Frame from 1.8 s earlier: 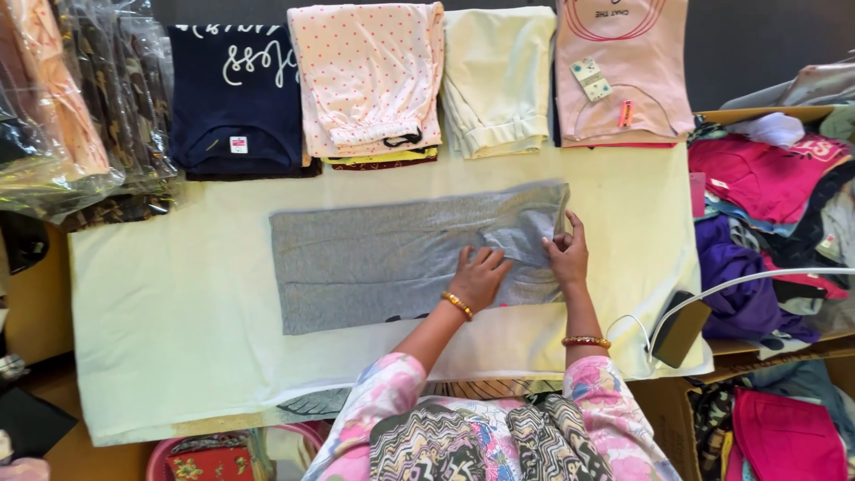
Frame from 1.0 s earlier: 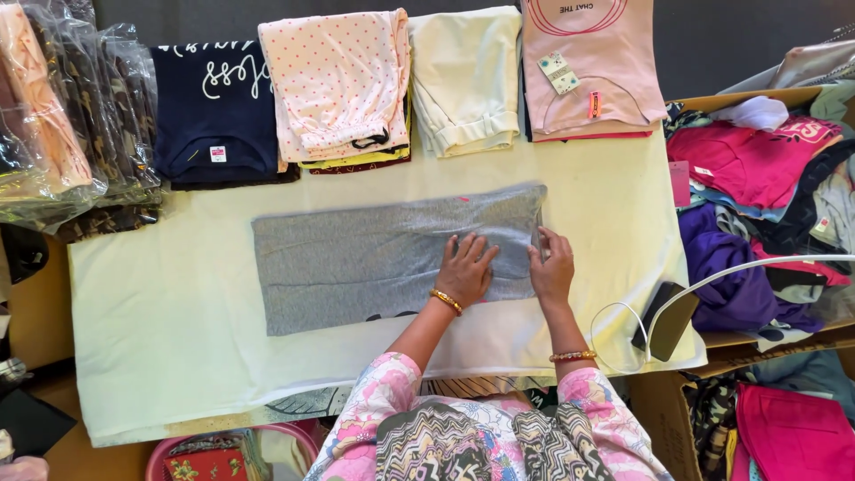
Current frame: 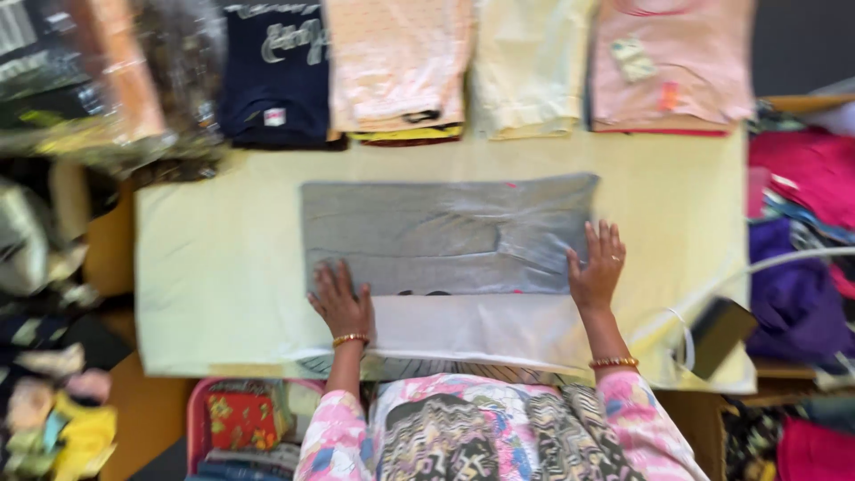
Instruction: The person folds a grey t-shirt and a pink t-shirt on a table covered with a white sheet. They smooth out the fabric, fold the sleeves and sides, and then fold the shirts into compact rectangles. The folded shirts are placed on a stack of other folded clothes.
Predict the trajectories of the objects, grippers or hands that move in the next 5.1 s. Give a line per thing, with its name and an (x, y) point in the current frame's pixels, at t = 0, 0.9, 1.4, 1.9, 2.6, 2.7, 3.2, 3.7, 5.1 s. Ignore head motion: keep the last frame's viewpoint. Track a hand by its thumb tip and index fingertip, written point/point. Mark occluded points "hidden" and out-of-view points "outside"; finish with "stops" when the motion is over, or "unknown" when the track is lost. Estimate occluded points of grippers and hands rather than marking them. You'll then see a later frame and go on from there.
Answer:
grey printed t-shirt: (448, 238) (458, 236) (458, 234) (463, 230) (469, 229) (472, 233) (512, 234) (541, 226) (541, 245)
left hand: (373, 285)/(347, 261) (335, 282)/(316, 279) (343, 297)/(339, 286) (344, 292)/(336, 285) (351, 295)/(347, 289) (362, 297)/(361, 289) (553, 294)/(561, 279) (593, 228)/(595, 218) (472, 266)/(481, 263)
right hand: (566, 250)/(585, 225) (323, 200)/(305, 191) (346, 194)/(337, 200) (340, 197)/(330, 186) (348, 198)/(341, 177) (361, 196)/(353, 173) (556, 185)/(558, 165) (634, 216)/(647, 202) (591, 309)/(587, 291)

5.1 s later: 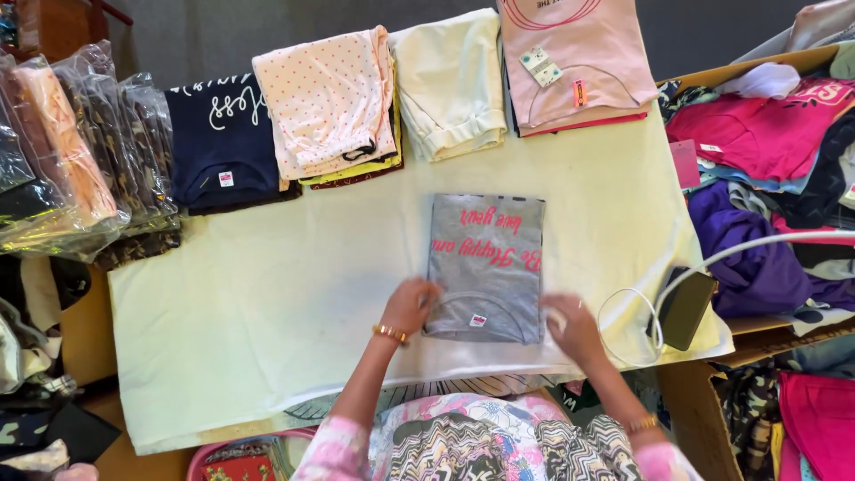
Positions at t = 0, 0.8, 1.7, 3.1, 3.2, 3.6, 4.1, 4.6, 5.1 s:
grey printed t-shirt: (486, 267) (484, 268) (484, 268) (486, 265) (487, 266) (487, 268) (489, 262) (487, 260) (490, 240)
left hand: (427, 301)/(435, 296) (438, 202)/(427, 200) (432, 239)/(423, 232) (434, 266)/(431, 273) (434, 268)/(431, 274) (436, 281)/(430, 282) (440, 194)/(435, 200) (436, 199)/(421, 177) (454, 191)/(437, 175)
right hand: (547, 320)/(538, 303) (536, 208)/(544, 199) (536, 252)/(544, 239) (537, 276)/(538, 279) (537, 278)/(538, 280) (539, 287)/(544, 286) (549, 195)/(552, 202) (539, 211)/(565, 182) (544, 186)/(555, 182)

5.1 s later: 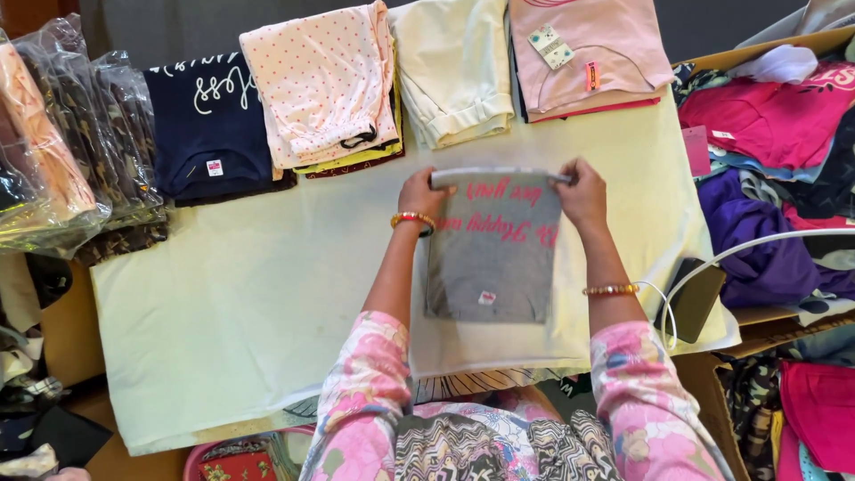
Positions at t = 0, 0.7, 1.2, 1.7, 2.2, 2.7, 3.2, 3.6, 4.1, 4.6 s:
grey printed t-shirt: (492, 244) (482, 250) (483, 256) (481, 254) (481, 249) (478, 236) (478, 235) (483, 240) (485, 235) (483, 210)
left hand: (454, 192)/(436, 175) (431, 293)/(420, 289) (438, 291)/(425, 269) (427, 248)/(427, 246) (434, 305)/(439, 297) (423, 283)/(420, 262) (474, 316)/(479, 286) (436, 246)/(436, 229) (459, 208)/(443, 195) (452, 171)/(442, 156)
right hand: (549, 188)/(560, 184) (532, 296)/(544, 284) (531, 300)/(543, 266) (553, 262)/(549, 254) (527, 304)/(526, 296) (528, 279)/(542, 253) (492, 302)/(497, 273) (542, 244)/(548, 227) (530, 209)/(530, 189) (543, 177)/(548, 162)

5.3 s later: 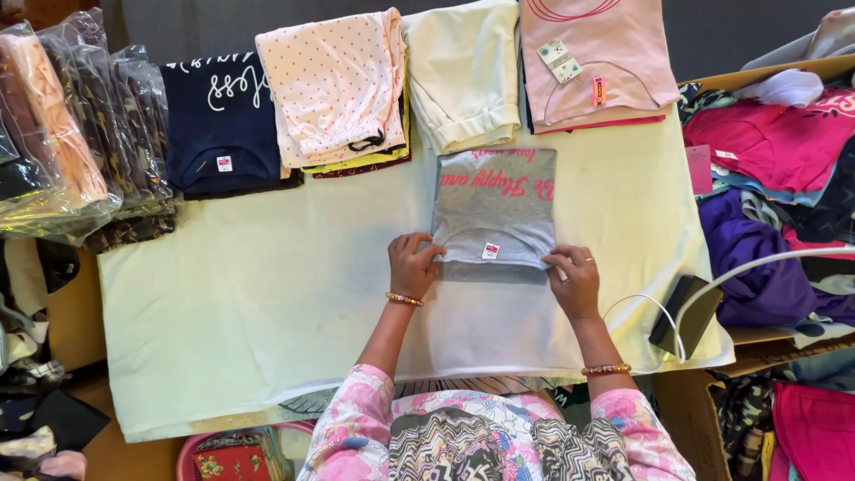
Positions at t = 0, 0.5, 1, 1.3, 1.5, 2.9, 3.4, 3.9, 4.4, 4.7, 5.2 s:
grey printed t-shirt: (494, 214) (495, 218) (500, 223) (493, 263) (482, 202) (460, 242) (467, 246) (459, 253) (460, 256) stops
left hand: (431, 261)/(441, 251) (431, 258)/(428, 250) (448, 249)/(441, 244) (426, 235)/(415, 194) (410, 242)/(406, 206) (445, 219)/(433, 188) (422, 221)/(422, 201) (411, 303)/(405, 298) (406, 303)/(408, 294) (418, 306)/(410, 297) (410, 297)/(409, 302)
right hand: (550, 266)/(545, 259) (544, 266)/(554, 262) (556, 258)/(569, 221) (571, 232)/(565, 213) (573, 232)/(567, 220) (459, 223)/(465, 188) (476, 220)/(482, 187) (516, 283)/(523, 268) (524, 296)/(521, 271) (517, 296)/(512, 272) (511, 294)/(523, 272)

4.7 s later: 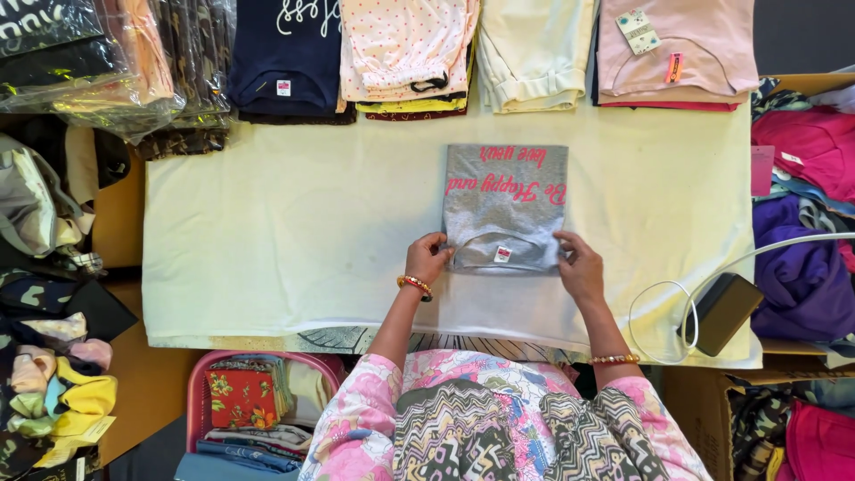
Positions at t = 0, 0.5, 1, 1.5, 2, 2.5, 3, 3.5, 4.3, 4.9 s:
grey printed t-shirt: (505, 210) (502, 211) (505, 209) (504, 205) (504, 205) (506, 207) (503, 207) (507, 208) (501, 176) (623, 98)
left hand: (453, 252)/(446, 244) (448, 242)/(445, 247) (455, 243)/(455, 253) (444, 242)/(437, 234) (481, 234)/(483, 199) (462, 176)/(456, 145) (456, 248)/(438, 230) (456, 241)/(451, 211) (441, 194)/(443, 148) (555, 111)/(571, 71)
right hand: (555, 257)/(555, 232) (551, 253)/(566, 234) (554, 249)/(559, 239) (558, 253)/(563, 248) (526, 222)/(547, 191) (557, 186)/(577, 155) (545, 258)/(568, 236) (552, 254)/(564, 236) (572, 204)/(572, 161) (683, 119)/(690, 82)

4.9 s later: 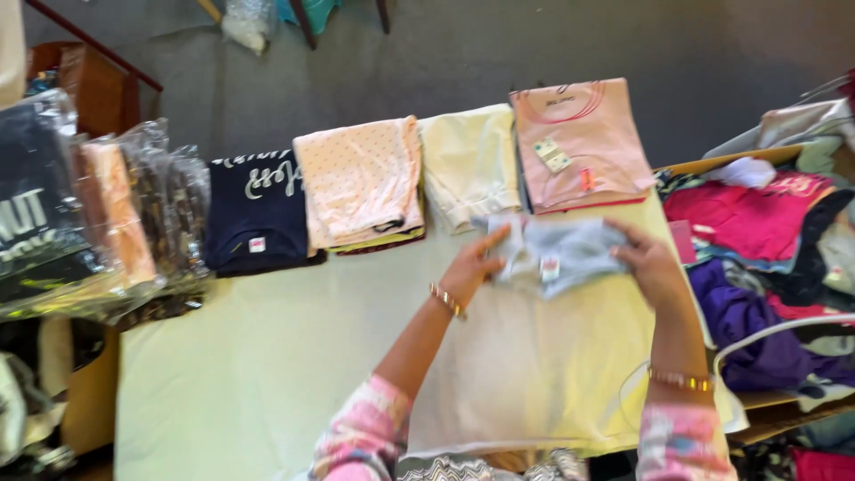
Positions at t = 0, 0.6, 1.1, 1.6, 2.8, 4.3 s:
grey printed t-shirt: (556, 254) (572, 120) (577, 120) (595, 151) stops
bright pink printed t-shirt: (748, 216) (748, 216) (748, 216) (748, 216) hidden (488, 394)
left hand: (504, 265)/(508, 229) (523, 179)/(517, 148) (545, 164)/(540, 139) (518, 247)/(511, 228) (456, 432)/(449, 408) outside/(431, 448)
right hand: (611, 255)/(606, 224) (617, 162)/(623, 142) (584, 158)/(591, 130) (704, 224)/(712, 218) unknown

